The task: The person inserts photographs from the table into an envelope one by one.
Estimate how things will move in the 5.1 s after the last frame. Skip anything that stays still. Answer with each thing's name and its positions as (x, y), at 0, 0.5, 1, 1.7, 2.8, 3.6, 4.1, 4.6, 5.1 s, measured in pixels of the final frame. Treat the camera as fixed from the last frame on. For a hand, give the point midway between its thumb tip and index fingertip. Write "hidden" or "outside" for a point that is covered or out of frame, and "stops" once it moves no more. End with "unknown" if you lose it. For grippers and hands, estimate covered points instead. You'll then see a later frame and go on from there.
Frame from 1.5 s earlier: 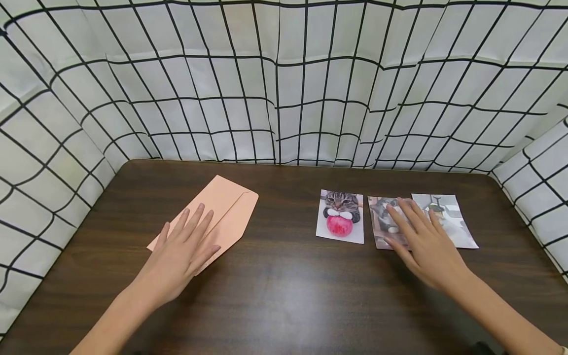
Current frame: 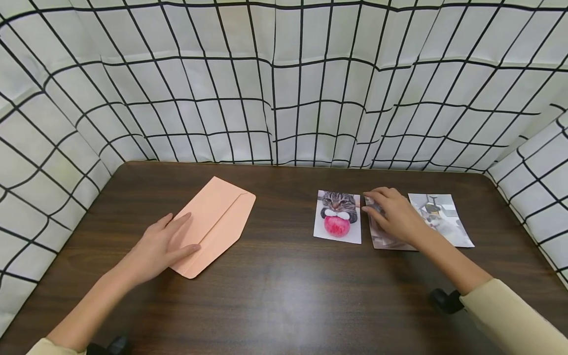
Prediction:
pink paper envelope: (208, 222) (207, 222) (214, 222) (217, 221) (224, 219) (238, 210) (243, 203) (252, 200) (257, 197)
left hand: (186, 231) (185, 231) (187, 231) (186, 232) (197, 234) (209, 226) (216, 219) (225, 214) (231, 212)
right hand: (353, 201) (347, 200) (346, 199) (347, 201) (349, 196) (353, 195) (353, 193) (355, 189) (350, 190)

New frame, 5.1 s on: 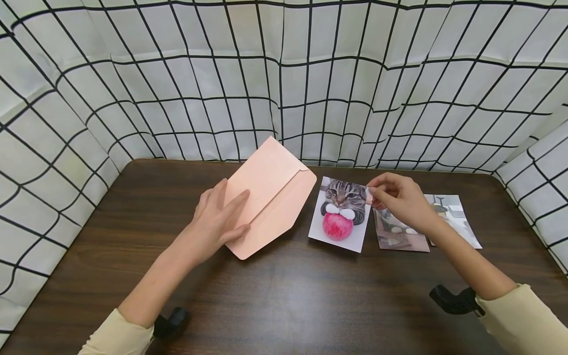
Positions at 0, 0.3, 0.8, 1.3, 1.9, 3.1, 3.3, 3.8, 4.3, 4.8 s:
pink paper envelope: (264, 195) (267, 196) (273, 194) (278, 191) (282, 190) (283, 186) stops
photo of tabby cat with pink ball: (341, 214) (338, 215) (336, 216) (332, 216) (325, 213) (303, 204) (300, 204) (294, 205) (291, 206) (290, 208)
left hand: (237, 210) (240, 211) (247, 209) (253, 207) stops
right hand: (357, 190) (356, 192) (353, 192) (350, 192) (344, 191) (326, 191) (324, 191) (316, 191) (311, 192) (305, 192)

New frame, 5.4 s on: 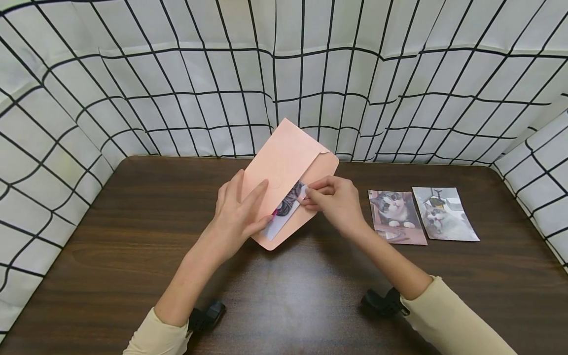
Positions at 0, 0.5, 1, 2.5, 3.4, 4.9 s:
right hand: (296, 189) (292, 189) (290, 189) (307, 182) (317, 183) (351, 173)

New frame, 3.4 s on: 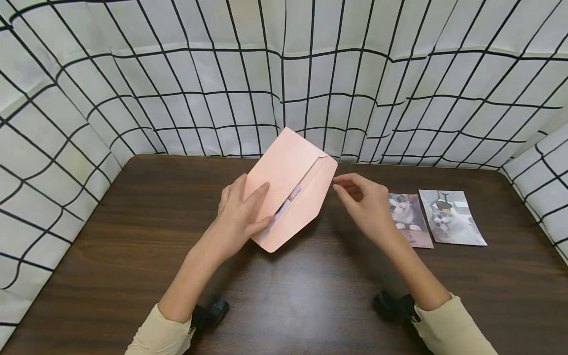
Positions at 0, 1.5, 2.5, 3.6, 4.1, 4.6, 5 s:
right hand: (323, 183) (357, 174) (382, 175) (398, 180) (401, 186) (402, 194) (403, 198)

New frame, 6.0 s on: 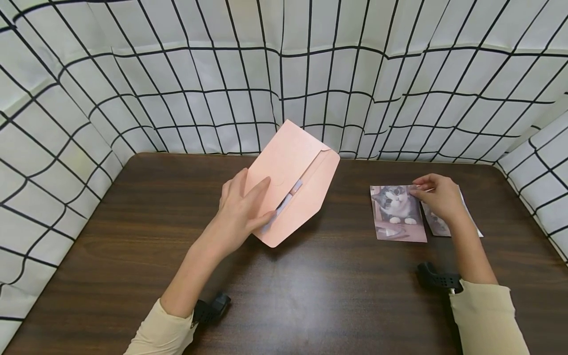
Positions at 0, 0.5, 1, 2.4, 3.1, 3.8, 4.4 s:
pinkish photo of gray and white cat: (397, 213) (393, 213) (389, 213) (382, 209) (374, 206) (368, 204) (360, 206)
right hand: (400, 188) (399, 187) (395, 187) (392, 182) (387, 181) (386, 179) (377, 179)

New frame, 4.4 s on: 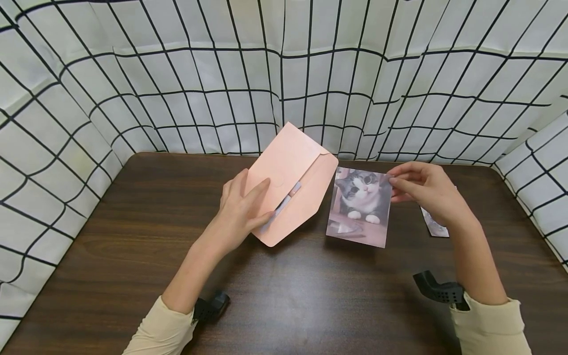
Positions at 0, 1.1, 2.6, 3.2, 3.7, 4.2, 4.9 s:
pinkish photo of gray and white cat: (359, 206) (343, 216) (323, 219) (319, 215) (314, 212) (310, 208) (306, 209)
right hand: (376, 179) (356, 187) (342, 194) (339, 191) (339, 192) (333, 195) (327, 195)

